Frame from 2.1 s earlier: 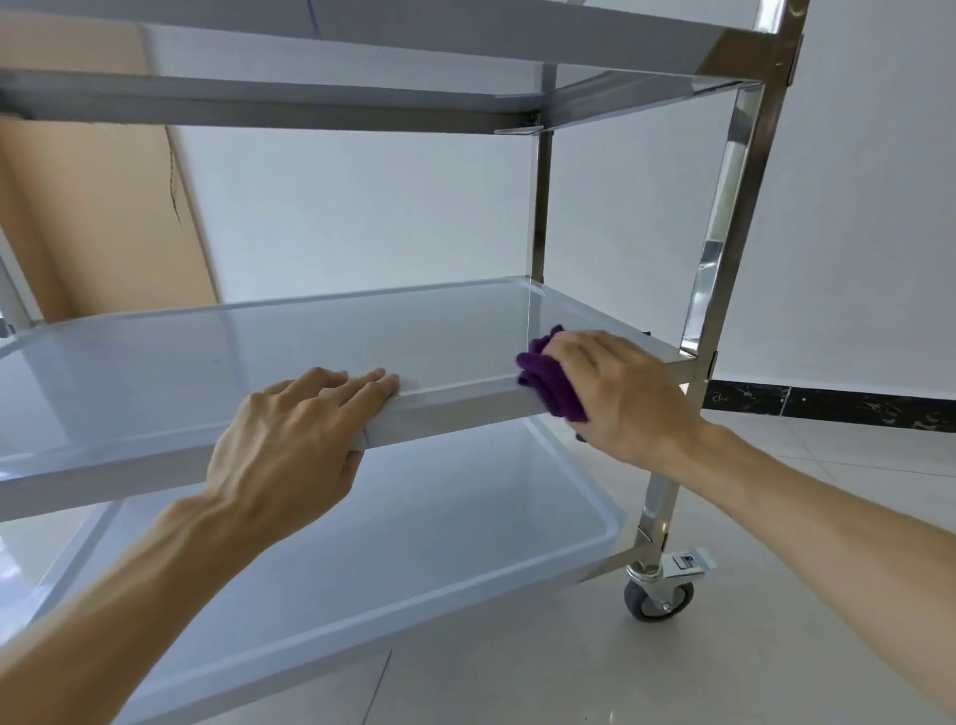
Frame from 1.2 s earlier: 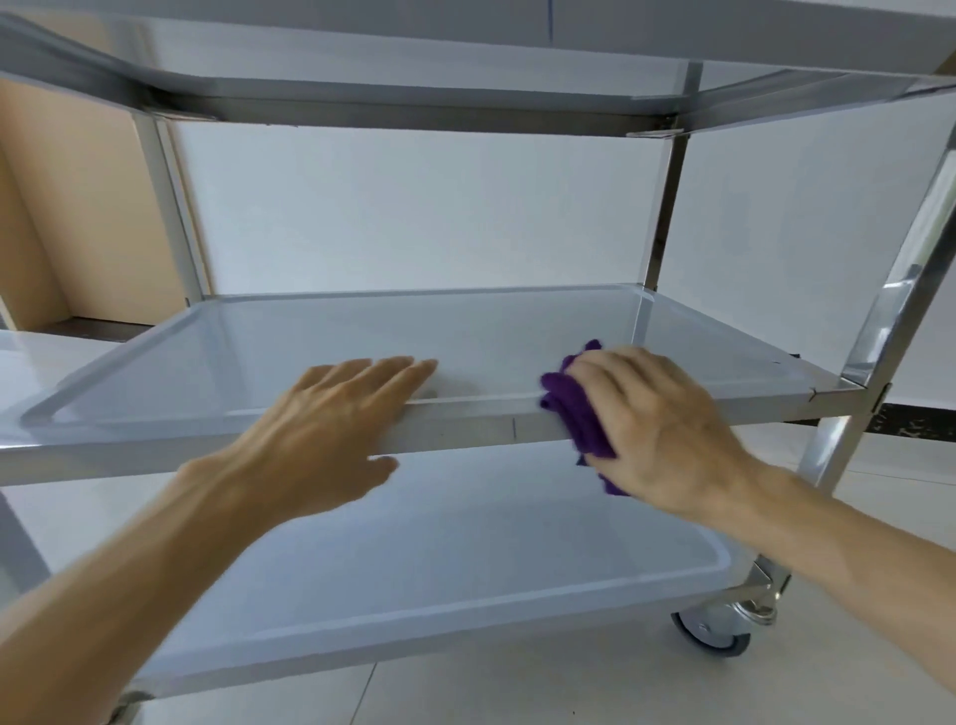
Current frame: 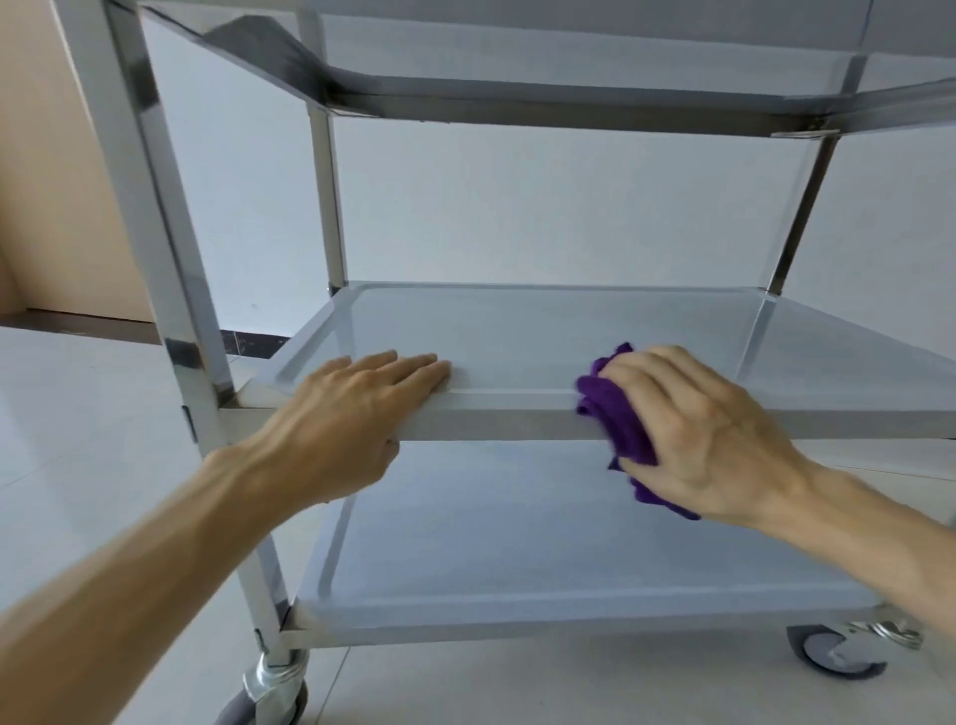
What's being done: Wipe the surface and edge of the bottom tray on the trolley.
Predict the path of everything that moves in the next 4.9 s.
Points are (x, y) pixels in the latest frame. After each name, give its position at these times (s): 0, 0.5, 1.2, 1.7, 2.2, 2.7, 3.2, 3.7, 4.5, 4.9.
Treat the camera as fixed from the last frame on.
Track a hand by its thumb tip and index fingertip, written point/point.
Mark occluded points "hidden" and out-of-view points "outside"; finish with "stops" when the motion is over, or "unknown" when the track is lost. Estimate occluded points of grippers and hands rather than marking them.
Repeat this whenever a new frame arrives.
purple cloth: (620, 419) (633, 407) (570, 436) (494, 419) (438, 426) (292, 400) (230, 451) (291, 508) (298, 529) (358, 519)
three-tier steel trolley: (575, 351) (599, 345) (602, 340) (602, 341) (591, 337) (582, 341) (547, 343) (549, 339) (567, 336) (565, 353)
left hand: (400, 427)/(450, 347) (411, 404)/(458, 345) (502, 423)/(543, 369) (507, 445)/(499, 364) (471, 472)/(432, 348) (316, 416)/(281, 341) (231, 439)/(180, 414) (307, 496)/(256, 471) (312, 515)/(261, 491) (375, 532)/(354, 471)
right hand: (622, 441)/(617, 378) (646, 438)/(640, 378) (575, 330)/(546, 333) (633, 364)/(603, 367) (544, 369)/(533, 362) (451, 399)/(470, 370) (442, 400)/(461, 372) (444, 394)/(458, 365) (442, 392)/(456, 365) (491, 528)/(476, 497)

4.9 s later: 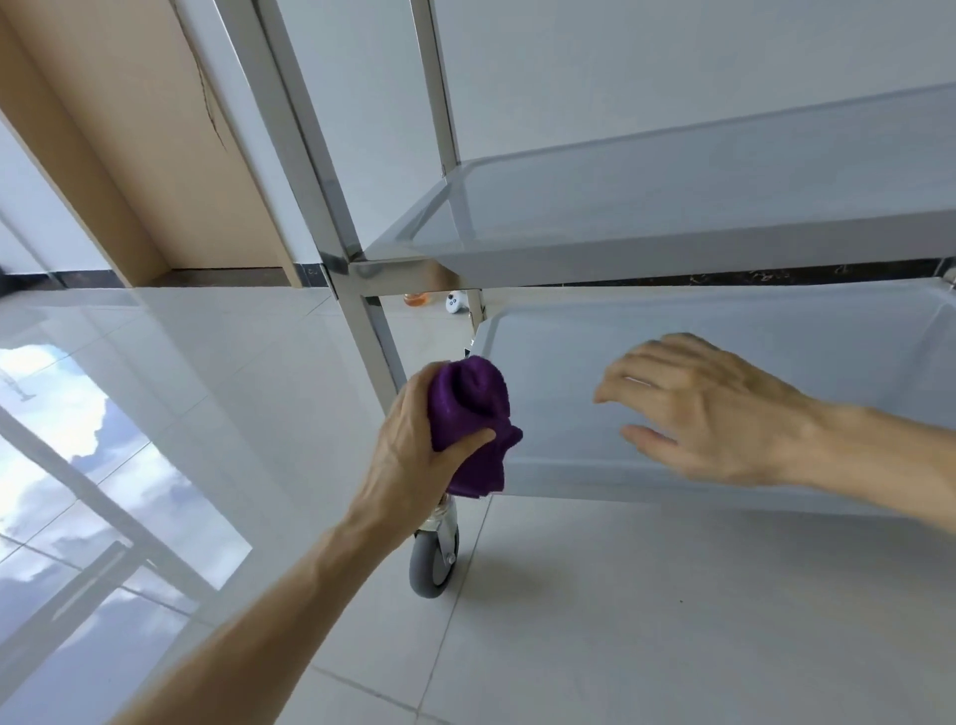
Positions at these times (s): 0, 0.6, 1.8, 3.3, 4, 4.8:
purple cloth: (472, 422) (506, 472) (640, 498) (835, 517) (867, 514) outside
three-tier steel trolley: (710, 187) (710, 187) (710, 187) (731, 215) (730, 211) (756, 202)
left hand: (491, 434)/(460, 372) (502, 524)/(503, 424) (608, 531)/(629, 454) (540, 502)/(569, 462) (575, 492)/(581, 447) (704, 502)/(744, 436)
right hand: (623, 426)/(601, 393) (729, 520)/(699, 438) (715, 538)/(690, 445) (889, 581)/(845, 477) (919, 583)/(860, 473) outside

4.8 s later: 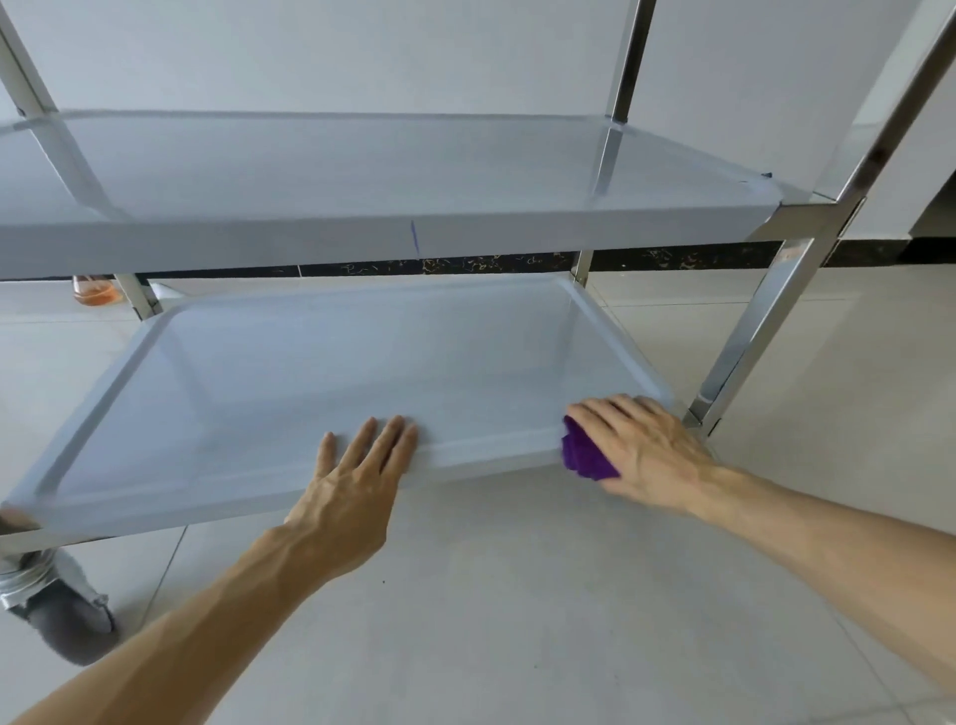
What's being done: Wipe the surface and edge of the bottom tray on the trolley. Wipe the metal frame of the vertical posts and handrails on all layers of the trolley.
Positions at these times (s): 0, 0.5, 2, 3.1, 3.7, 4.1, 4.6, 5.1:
purple cloth: (587, 450) (469, 469) outside outside outside outside outside outside
three-tier steel trolley: (373, 194) (378, 199) hidden outside outside outside outside outside
left hand: (377, 486)/(404, 416) (364, 522)/(389, 446) unknown
right hand: (604, 484)/(573, 411) (492, 484)/(464, 422) outside outside outside outside outside outside

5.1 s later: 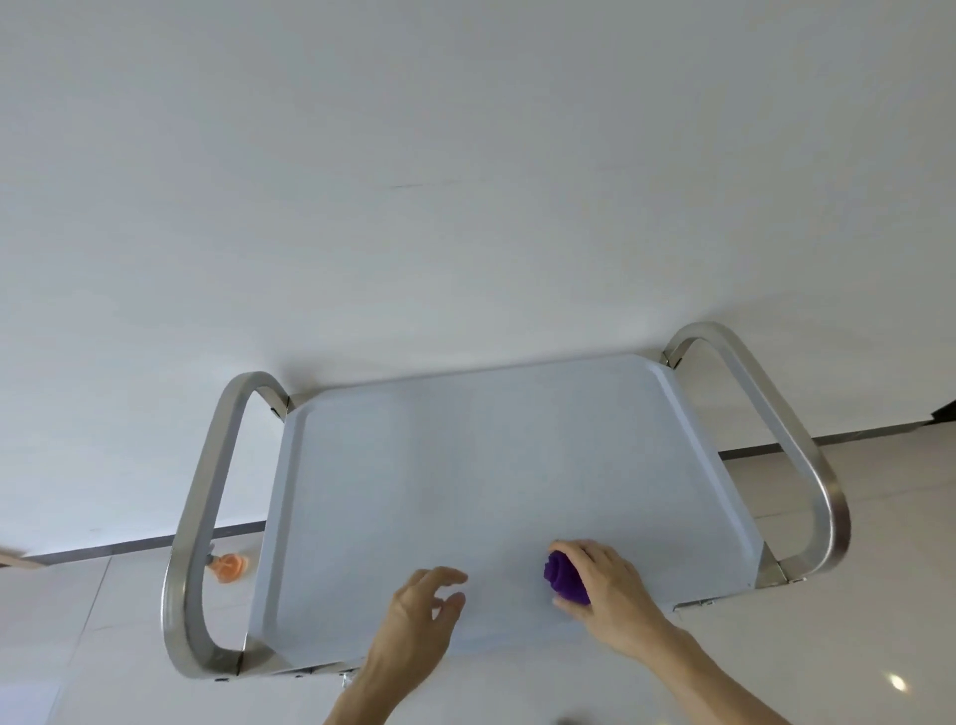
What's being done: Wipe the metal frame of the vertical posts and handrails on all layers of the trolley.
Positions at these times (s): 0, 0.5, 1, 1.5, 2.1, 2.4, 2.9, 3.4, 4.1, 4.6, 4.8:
purple cloth: (565, 577) (555, 515) (477, 488) (443, 548) (414, 566) (416, 539) (405, 527) (369, 525) (242, 541) (182, 466) (194, 466)
left hand: (458, 595)/(469, 582) (526, 510)/(540, 508) (430, 462)/(469, 470) (420, 503)/(452, 497) (393, 529)/(420, 511) (399, 523)/(406, 475) (319, 479)/(378, 486) (327, 483)/(406, 488) (12, 507)/(105, 507) (23, 427)/(79, 428) (63, 446)/(83, 433)
right hand: (553, 598)/(547, 552) (540, 555)/(529, 476) (534, 508)/(512, 438) (431, 465)/(423, 473) (467, 433)/(435, 468) (427, 454)/(417, 464) (486, 421)/(465, 426) (320, 554)/(372, 489) (410, 450)/(392, 459) (315, 379)/(312, 396) (309, 407)/(315, 406)

